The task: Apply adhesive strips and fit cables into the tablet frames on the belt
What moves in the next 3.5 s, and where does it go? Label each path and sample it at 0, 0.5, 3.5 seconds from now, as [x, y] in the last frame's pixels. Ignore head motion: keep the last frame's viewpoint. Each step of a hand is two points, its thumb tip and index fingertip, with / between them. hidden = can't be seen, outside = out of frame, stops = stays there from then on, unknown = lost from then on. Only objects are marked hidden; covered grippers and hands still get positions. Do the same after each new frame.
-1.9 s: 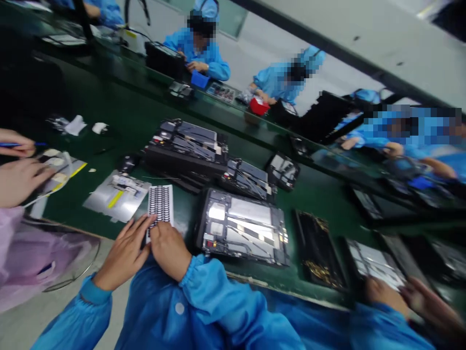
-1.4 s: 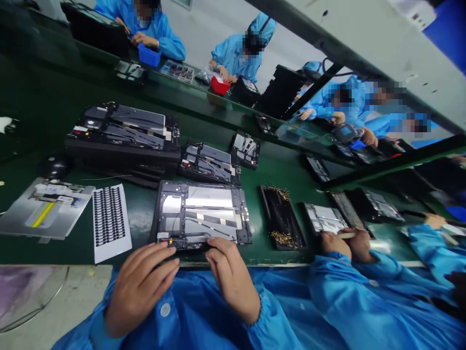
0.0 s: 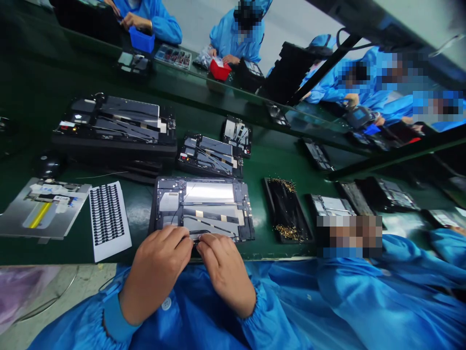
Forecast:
black tablet frame with silver panels: [237, 135] [237, 135] [194, 95]
left hand: [188, 243]/[191, 246] [185, 253]/[194, 247] [133, 240]/[139, 233]
right hand: [202, 254]/[192, 246] [206, 253]/[200, 247] [201, 90]/[203, 97]

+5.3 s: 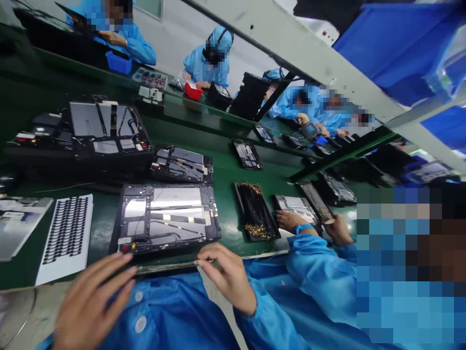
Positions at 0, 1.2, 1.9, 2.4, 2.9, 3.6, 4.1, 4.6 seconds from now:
black tablet frame with silver panels: [167, 216] [167, 216] [167, 216] [167, 216] [169, 218] [187, 159] [176, 159] [176, 159]
black tablet frame with silver panels: [108, 128] [108, 128] [108, 128] [108, 128] [108, 128] [108, 128] [105, 136] [128, 162]
right hand: [199, 266]/[195, 265] [208, 245]/[200, 241] [209, 246]/[205, 239] [209, 250]/[198, 245] [214, 224]/[209, 215] [219, 162]/[214, 166] [137, 114]/[141, 112] [169, 120]/[170, 127]

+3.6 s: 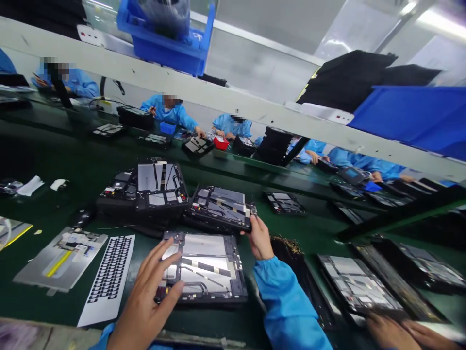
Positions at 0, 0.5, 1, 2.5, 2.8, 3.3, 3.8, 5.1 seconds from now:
black tablet frame with silver panels: [161, 186] [160, 187] [174, 210] [201, 254] stops
left hand: [174, 281]/[179, 255] [138, 212]/[130, 210] [122, 216]/[130, 213] [104, 312]/[111, 294] [164, 310]/[171, 305] [170, 293]/[174, 284] [186, 290]/[191, 289] [190, 291]/[192, 283]
right hand: [253, 215]/[247, 216] [184, 168]/[186, 166] [210, 178]/[209, 181] [156, 346]/[150, 345] [217, 300]/[210, 296] [224, 299]/[217, 296] [200, 292]/[197, 288] [202, 300]/[197, 284]

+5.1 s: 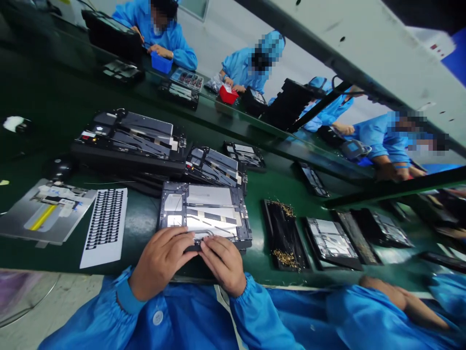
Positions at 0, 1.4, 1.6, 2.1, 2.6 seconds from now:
left hand: [193, 249]/[195, 242] [178, 271]/[192, 263] [222, 254]/[229, 250] [231, 243]/[234, 242] [232, 242]/[235, 241]
right hand: [203, 255]/[200, 244] [243, 251]/[236, 251] [243, 244]/[237, 243] [239, 242]/[233, 238] [248, 243]/[245, 239]

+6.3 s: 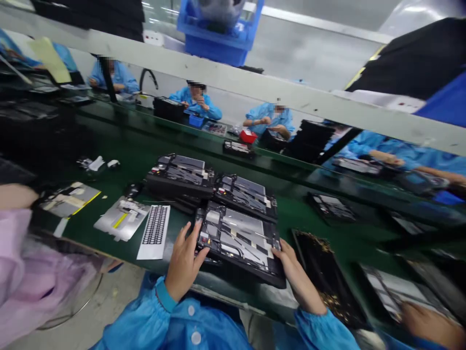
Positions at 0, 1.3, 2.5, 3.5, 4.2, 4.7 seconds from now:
left hand: [206, 254]/[200, 229] [165, 257]/[168, 236] [219, 258]/[228, 253] [186, 250]/[189, 243] [145, 252]/[147, 232] [174, 258]/[180, 238]
right hand: [276, 246]/[275, 238] [213, 279]/[211, 279] [237, 260]/[234, 255] [229, 272]/[225, 257] [152, 247]/[150, 247] [252, 279]/[248, 274]

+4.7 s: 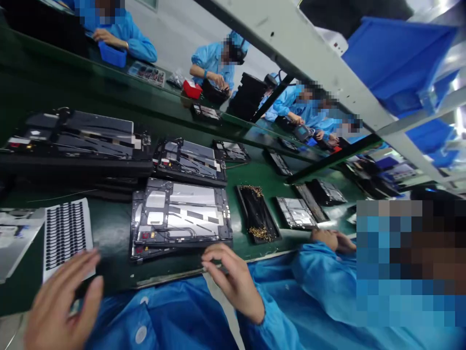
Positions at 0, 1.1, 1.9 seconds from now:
left hand: [101, 284]/[99, 260] [208, 247]/[215, 241] [209, 247]/[215, 240]
right hand: [207, 266]/[203, 263] [225, 243]/[222, 236] [216, 253]/[215, 237]

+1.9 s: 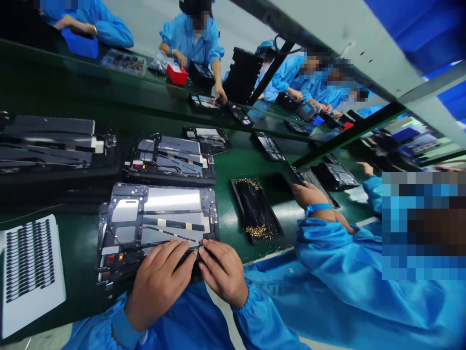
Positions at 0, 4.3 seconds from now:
right hand: [201, 266]/[196, 251] [214, 195]/[213, 178]

